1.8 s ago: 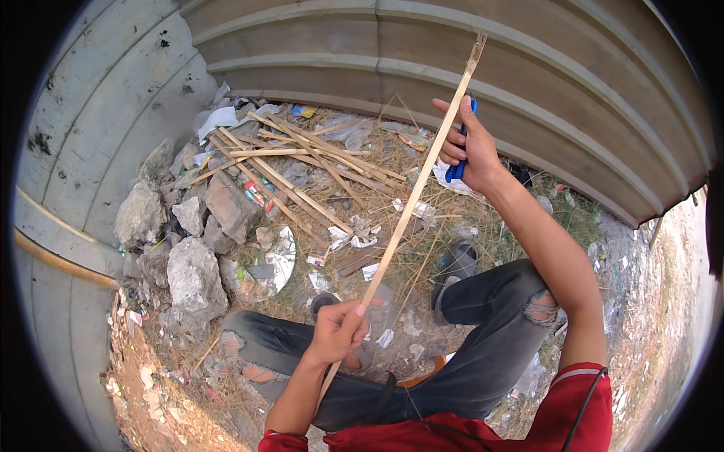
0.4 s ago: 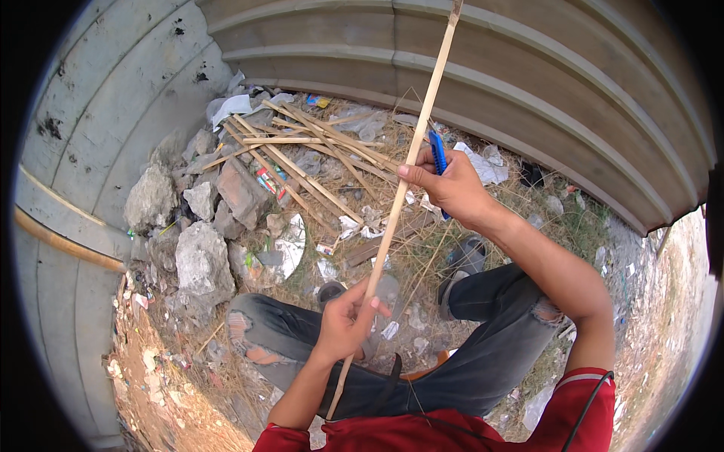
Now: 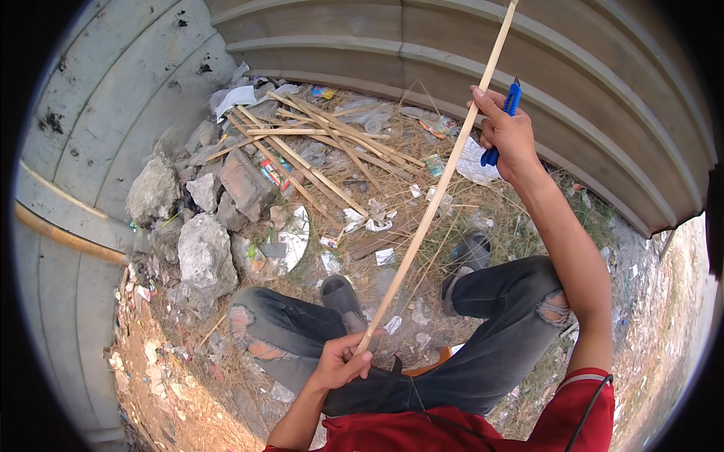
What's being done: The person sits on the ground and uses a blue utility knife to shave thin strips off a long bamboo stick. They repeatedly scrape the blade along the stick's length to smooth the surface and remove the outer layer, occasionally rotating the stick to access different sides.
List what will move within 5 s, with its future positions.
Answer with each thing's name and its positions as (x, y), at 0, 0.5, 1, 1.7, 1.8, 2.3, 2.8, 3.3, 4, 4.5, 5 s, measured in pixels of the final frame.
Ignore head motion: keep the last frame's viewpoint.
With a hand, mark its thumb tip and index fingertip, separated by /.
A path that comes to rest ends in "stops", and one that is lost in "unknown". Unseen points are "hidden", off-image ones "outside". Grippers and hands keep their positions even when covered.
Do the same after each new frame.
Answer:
long bamboo stick: (443, 183) (375, 155) (374, 152) (412, 207) (417, 210) (433, 251) (419, 250) (413, 257) (402, 234) (427, 208) (414, 203)
blue utility knife: (505, 118) (385, 261) (381, 232) (446, 153) (463, 134) (513, 129) (515, 127) (526, 113) (535, 140) (498, 139) (468, 153)
left hand: (368, 351)/(377, 327) (370, 289)/(368, 262) (361, 292)/(361, 266) (353, 361)/(359, 341) (348, 370)/(354, 352) (329, 407)/(334, 391) (315, 411)/(323, 400) (315, 405)/(321, 391) (314, 401)/(321, 387) (332, 395)/(337, 379) (364, 354)/(368, 325)
right hand: (478, 88)/(471, 102) (383, 273)/(396, 258) (375, 246)/(399, 233) (439, 148)/(460, 163) (453, 138)/(472, 155) (505, 131)/(515, 145) (504, 127)/(517, 133) (501, 111)/(510, 117) (519, 106)/(513, 118) (467, 118)/(468, 129) (423, 170)/(435, 150)

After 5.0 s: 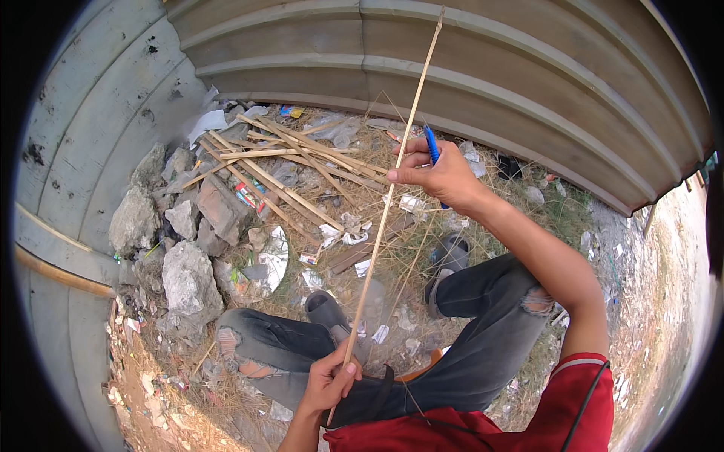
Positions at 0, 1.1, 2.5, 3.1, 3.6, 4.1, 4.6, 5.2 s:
long bamboo stick: (386, 211) (371, 213) (412, 236) (420, 237) (390, 222) (397, 222) (410, 202) (397, 191)
blue utility knife: (434, 158) (392, 199) (481, 112) (475, 122) (504, 127) (441, 155) (458, 120) (432, 148)
left hand: (353, 362)/(354, 334) (359, 317)/(361, 287) (342, 387)/(350, 367) (347, 384)/(347, 364) (341, 382)/(341, 361) (363, 345)/(373, 320) (340, 372)/(344, 354) (340, 357)/(343, 338)
right hand: (391, 178)/(403, 158) (376, 219)/(395, 217) (459, 102)/(462, 117) (474, 120)/(480, 127) (484, 109)/(480, 117) (410, 141)/(410, 157) (450, 121)/(453, 131) (418, 151)/(431, 166)

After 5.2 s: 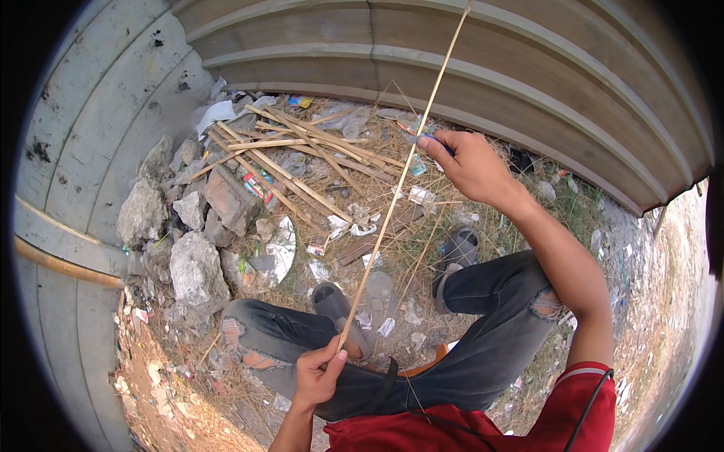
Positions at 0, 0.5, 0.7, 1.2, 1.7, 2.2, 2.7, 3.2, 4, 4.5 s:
long bamboo stick: (400, 184) (377, 169) (373, 165) (361, 155) (349, 160) (347, 159) (354, 157) (374, 147) (346, 161) (370, 154)
blue utility knife: (436, 141) (388, 192) (385, 194) (370, 221) (365, 196) (359, 230) (363, 237) (366, 244) (389, 289) (387, 222)
left hand: (341, 353)/(344, 334) (353, 333)/(353, 310) (353, 325)/(354, 302) (352, 308)/(353, 287) (350, 294)/(348, 270) (350, 293)/(348, 269) (352, 297)/(349, 274) (359, 290)/(349, 270) (355, 274)/(346, 256) (369, 292)/(366, 265)
right hand: (420, 145)/(435, 160) (379, 189)/(397, 193) (377, 191)/(393, 197) (360, 232)/(376, 233) (354, 207)/(371, 209) (352, 240)/(370, 240) (351, 231)/(377, 249) (373, 253)/(376, 247) (399, 326)/(418, 299) (359, 254)/(374, 235)

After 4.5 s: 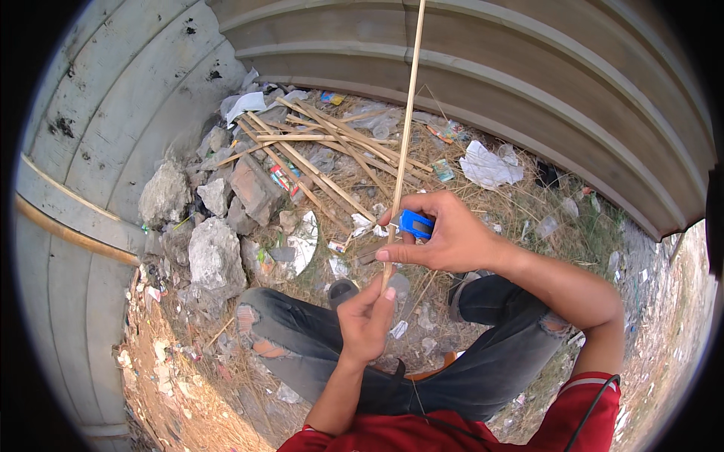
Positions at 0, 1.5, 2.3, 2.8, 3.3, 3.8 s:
long bamboo stick: (404, 156) (408, 153) (378, 155) (376, 151) (387, 157) (451, 226)
blue utility knife: (415, 225) (431, 186) (396, 253) (385, 254) (401, 198) (524, 104)
left hand: (389, 292)/(389, 265) (385, 327)/(398, 306) (375, 302)/(376, 272) (366, 304)/(373, 278) (367, 314)/(375, 294) (353, 387)/(363, 373)
right hand: (385, 253)/(401, 237) (393, 221)/(403, 191) (397, 266)/(412, 247) (386, 258)/(403, 240) (402, 198)/(417, 191) (519, 104)/(516, 121)

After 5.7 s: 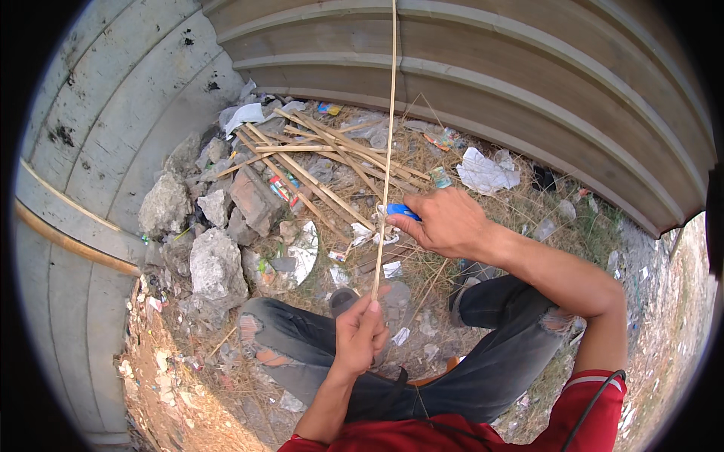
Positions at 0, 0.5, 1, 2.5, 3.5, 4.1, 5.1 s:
long bamboo stick: (388, 164) (375, 181) (395, 194) (372, 171) (379, 167) (438, 254) (438, 250)
blue utility knife: (402, 211) (393, 224) (410, 201) (398, 268) (393, 247) (502, 127) (515, 114)
left hand: (374, 302)/(387, 286) (371, 303)/(387, 290) (377, 319)/(388, 303) (373, 308)/(383, 287) (375, 313)/(384, 294) (347, 413)/(357, 402) (327, 424)/(337, 413)
right hand: (390, 233)/(413, 223) (387, 234)/(409, 227) (399, 215)/(421, 209) (394, 283)/(409, 263) (390, 253)/(408, 242) (491, 127)/(500, 140) (503, 106)/(505, 119)

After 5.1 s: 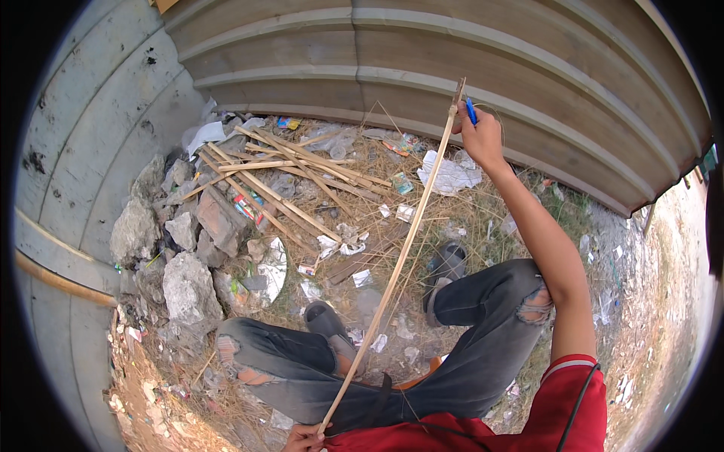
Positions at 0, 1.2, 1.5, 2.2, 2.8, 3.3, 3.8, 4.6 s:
long bamboo stick: (404, 254) (387, 245) (380, 241) (350, 204) (370, 219) (394, 232) (387, 216) (345, 220)
blue utility knife: (471, 113) (440, 150) (427, 167) (375, 253) (403, 157) (490, 141) (444, 152) (366, 227)
left hand: (320, 437)/(329, 425) (328, 429)/(331, 419) (337, 413)/(341, 401) (352, 297)/(361, 280) (345, 342)/(360, 333) (330, 395)/(343, 389) (345, 353)/(356, 347) (341, 280)/(348, 254)
right hand: (458, 107)/(461, 119) (407, 153)/(408, 150) (393, 180)/(391, 165) (365, 267)/(383, 252) (393, 159)/(408, 168) (489, 105)/(469, 120) (406, 161)/(407, 162) (360, 234)/(381, 223)

